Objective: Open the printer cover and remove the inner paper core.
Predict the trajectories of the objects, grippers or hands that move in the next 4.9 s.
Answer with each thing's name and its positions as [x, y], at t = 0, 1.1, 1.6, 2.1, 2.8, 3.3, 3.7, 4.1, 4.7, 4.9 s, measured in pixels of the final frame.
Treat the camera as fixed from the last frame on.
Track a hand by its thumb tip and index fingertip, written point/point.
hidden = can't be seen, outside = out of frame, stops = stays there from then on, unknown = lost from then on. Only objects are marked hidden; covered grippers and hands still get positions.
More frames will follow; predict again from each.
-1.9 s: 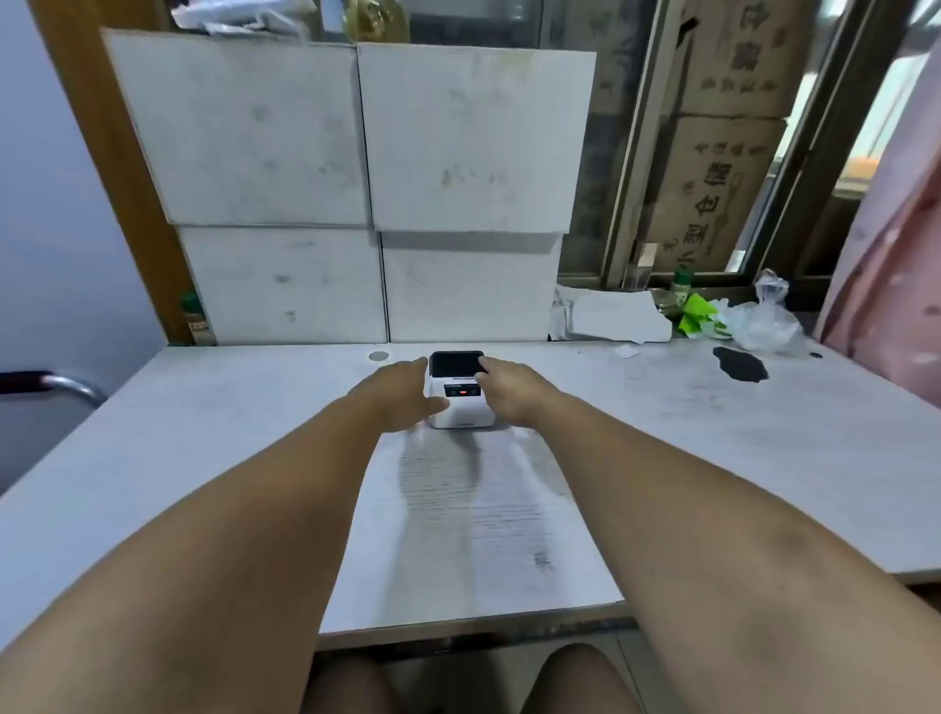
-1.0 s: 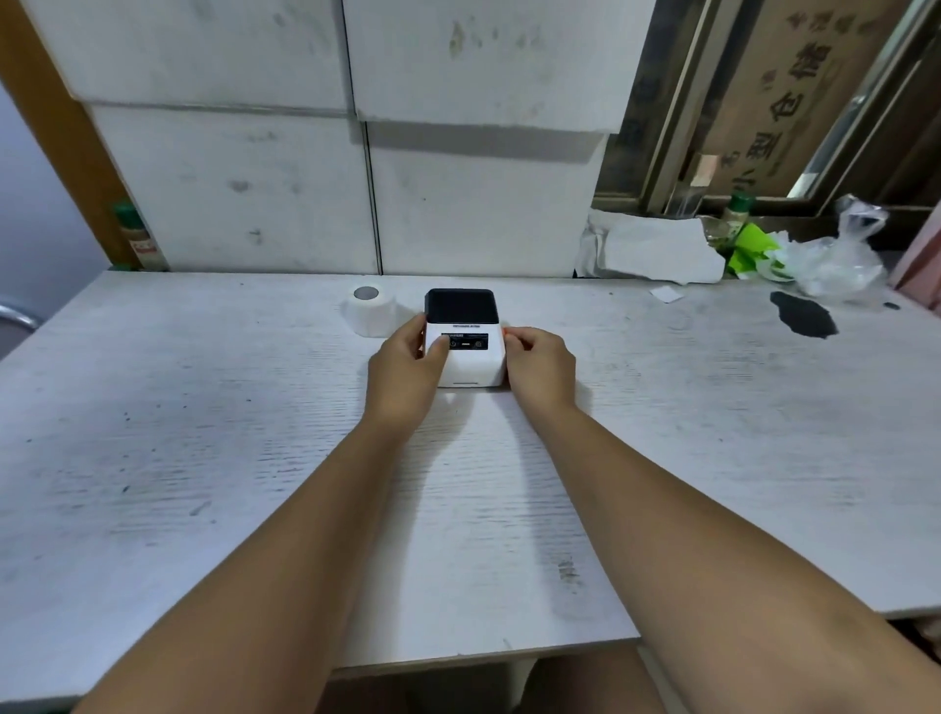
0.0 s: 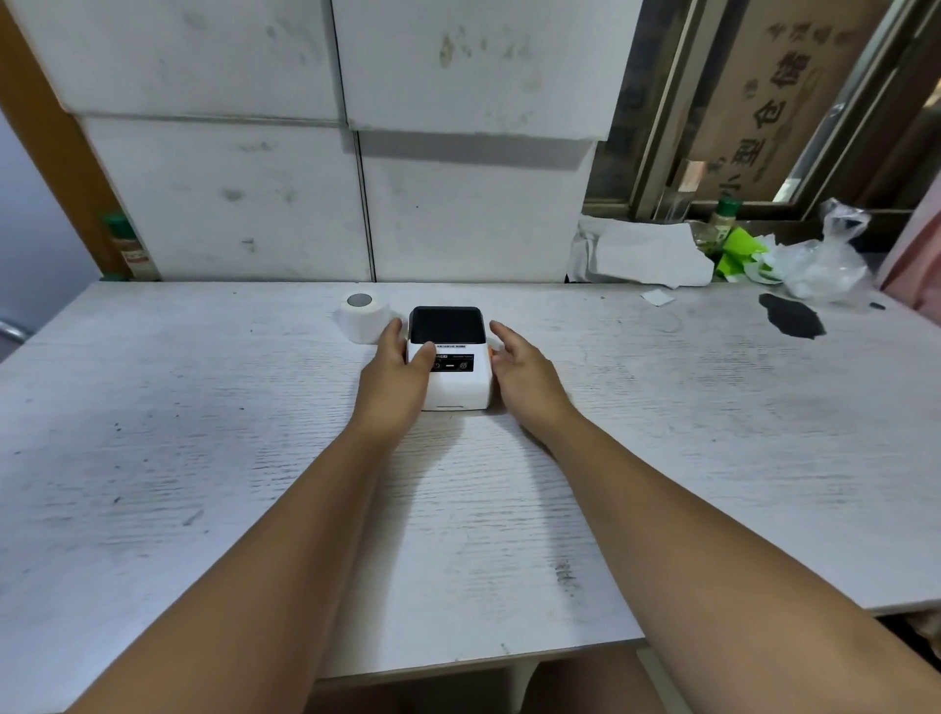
white label printer with black cover: [450, 359] [456, 365] [462, 368] [461, 369] [464, 384] [460, 379] [450, 375] [442, 373] [453, 372] [455, 369]
thin white paper core: hidden hidden hidden hidden [462, 353] [462, 349] [462, 348] [462, 347] [462, 345] [485, 317]
left hand: [426, 338]/[406, 310] [433, 343]/[396, 321] [435, 346]/[430, 353] [435, 348]/[422, 313] [441, 355]/[426, 304] [441, 353]/[447, 314] [429, 350]/[452, 333] [433, 347]/[444, 355] stops
right hand: [494, 353]/[489, 322] [502, 353]/[491, 348] [490, 338]/[495, 354] [490, 342]/[490, 312] [492, 349]/[474, 334] [481, 345]/[469, 352] [469, 351]/[471, 363] [473, 352]/[457, 368] [467, 350]/[459, 341] [482, 326]/[476, 319]

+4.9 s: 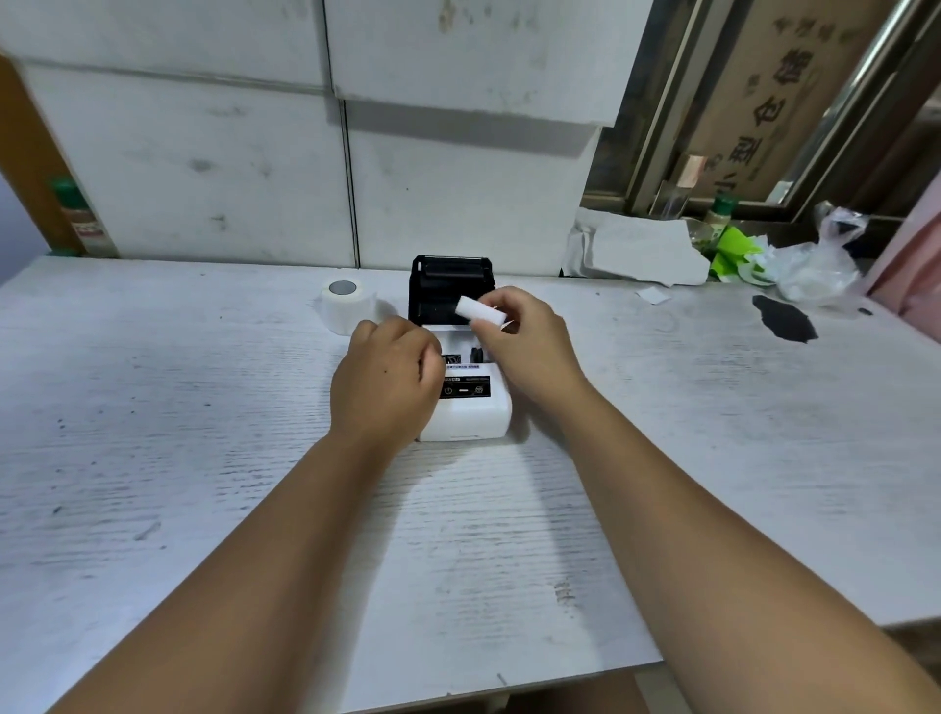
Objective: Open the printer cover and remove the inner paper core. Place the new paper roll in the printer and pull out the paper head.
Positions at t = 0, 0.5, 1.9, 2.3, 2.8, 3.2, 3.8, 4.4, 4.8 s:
white label printer with black cover: [463, 377] [462, 375] hidden [453, 349] [471, 369] [483, 381] stops
thin white paper core: [481, 311] [520, 349] [522, 351] [522, 351] [522, 351] [522, 351] hidden hidden hidden
white paper roll: [346, 305] [346, 305] [337, 305] [331, 261] [453, 284] [434, 306] [450, 321] [450, 325] [457, 330]
right hand: [477, 321]/[470, 312] [523, 349]/[520, 338] [339, 275]/[349, 291] [336, 263]/[350, 291] [452, 292]/[457, 293] [431, 330]/[427, 315] [472, 307]/[489, 267] [477, 301]/[488, 270] [483, 298]/[494, 268]

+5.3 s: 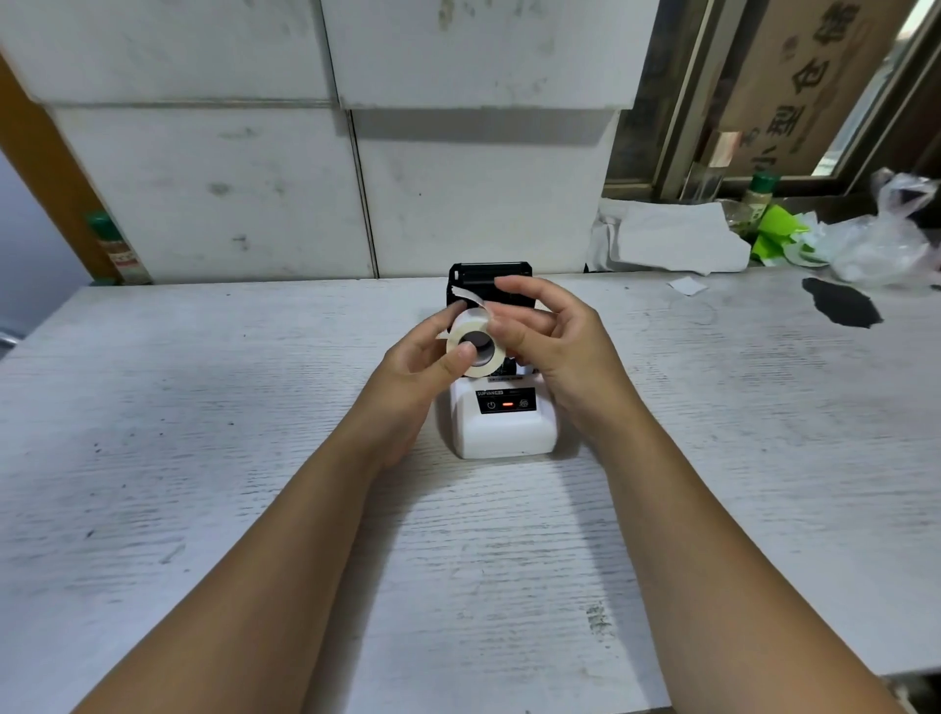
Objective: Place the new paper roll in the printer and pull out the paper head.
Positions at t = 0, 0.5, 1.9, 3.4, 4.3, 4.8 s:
white paper roll: [476, 343] [478, 345] [491, 312] [486, 330] [502, 353] [500, 368]
left hand: [474, 346]/[478, 306] [477, 336]/[477, 323] [472, 355]/[490, 356] [466, 354]/[470, 377] [458, 351]/[474, 341] [452, 352]/[478, 351]
right hand: [487, 322]/[491, 284] [484, 334]/[492, 292] [489, 308]/[520, 269] [464, 338]/[501, 257] [465, 359]/[533, 268] [518, 293]/[524, 293]

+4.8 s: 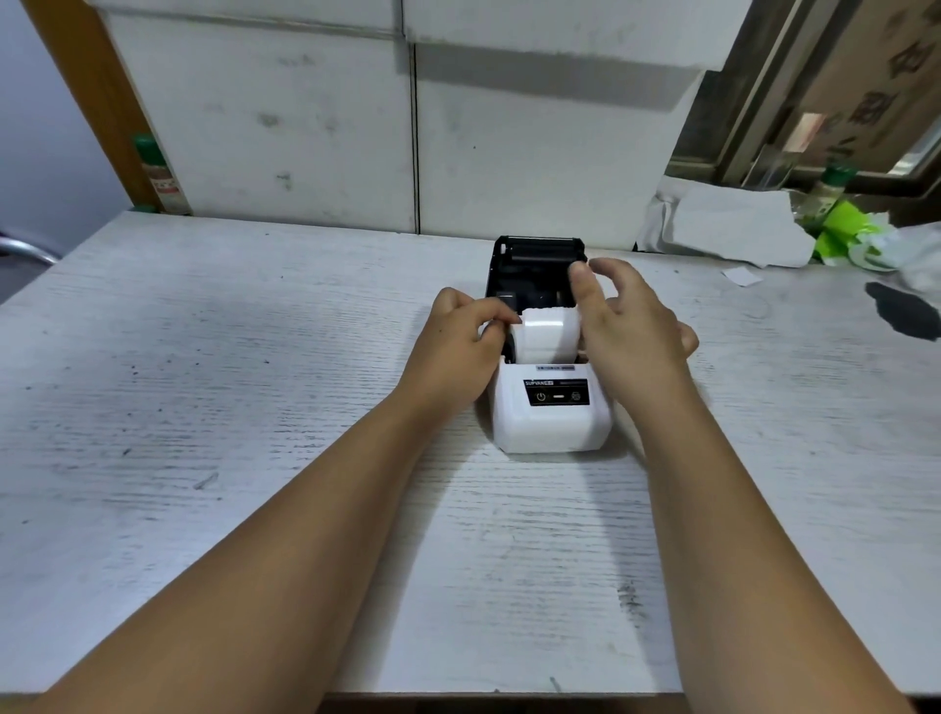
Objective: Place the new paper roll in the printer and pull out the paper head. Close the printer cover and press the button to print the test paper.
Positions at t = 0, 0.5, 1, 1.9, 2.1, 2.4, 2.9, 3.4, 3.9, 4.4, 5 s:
white label printer with black cover: [548, 378] [549, 379] [551, 380] [541, 381] [543, 380] [543, 385] [548, 385] [547, 386] [546, 388] [528, 358] [518, 347]
left hand: [496, 314]/[522, 317] [492, 269]/[521, 295] [553, 346]/[544, 351] [547, 314]/[526, 322] [540, 309]/[522, 322] [537, 322]/[532, 319] [549, 318]/[539, 316] [548, 320]/[532, 318] [541, 324]/[525, 324] [516, 305]/[505, 281] [522, 349]/[513, 269]
right hand: [579, 257]/[580, 260] [592, 306]/[567, 296] [620, 260]/[605, 244] [572, 265]/[549, 256] [565, 267]/[547, 285] [553, 323]/[529, 295] [539, 325]/[526, 296] [538, 327]/[528, 289] [542, 322]/[539, 293] [560, 291]/[540, 293] [530, 341]/[537, 272]

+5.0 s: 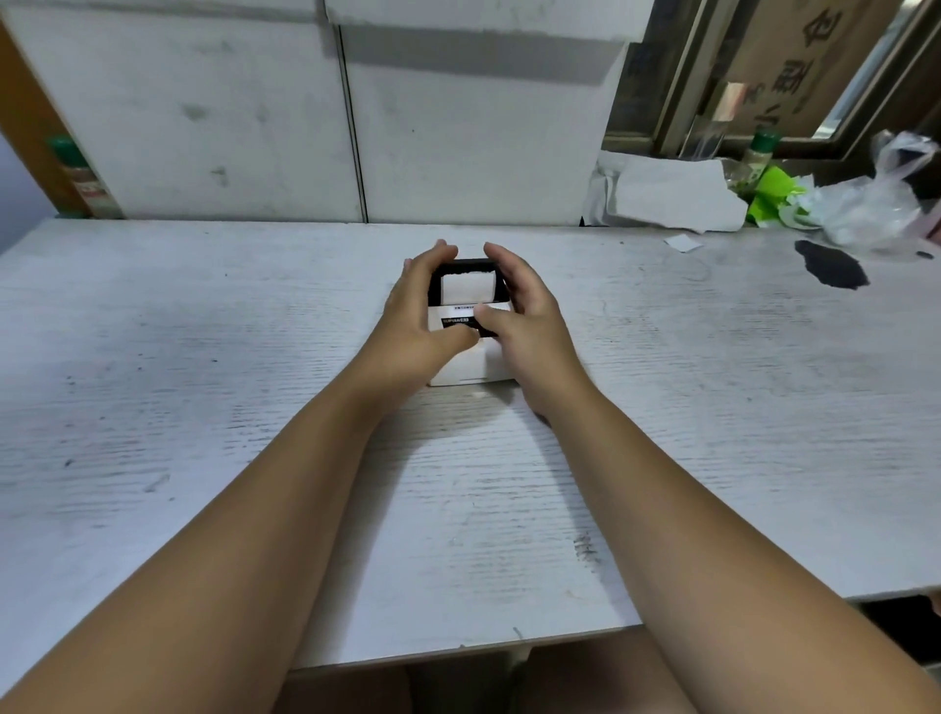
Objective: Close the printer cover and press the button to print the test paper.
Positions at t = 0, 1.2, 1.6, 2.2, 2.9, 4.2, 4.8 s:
left hand: [471, 325]/[457, 247] [461, 322]/[461, 274] [457, 323]/[462, 280] [456, 322]/[461, 279] [456, 322]/[466, 275] [453, 321]/[459, 274] [456, 317]/[467, 268]
right hand: [480, 317]/[481, 249] [485, 325]/[466, 270] stops

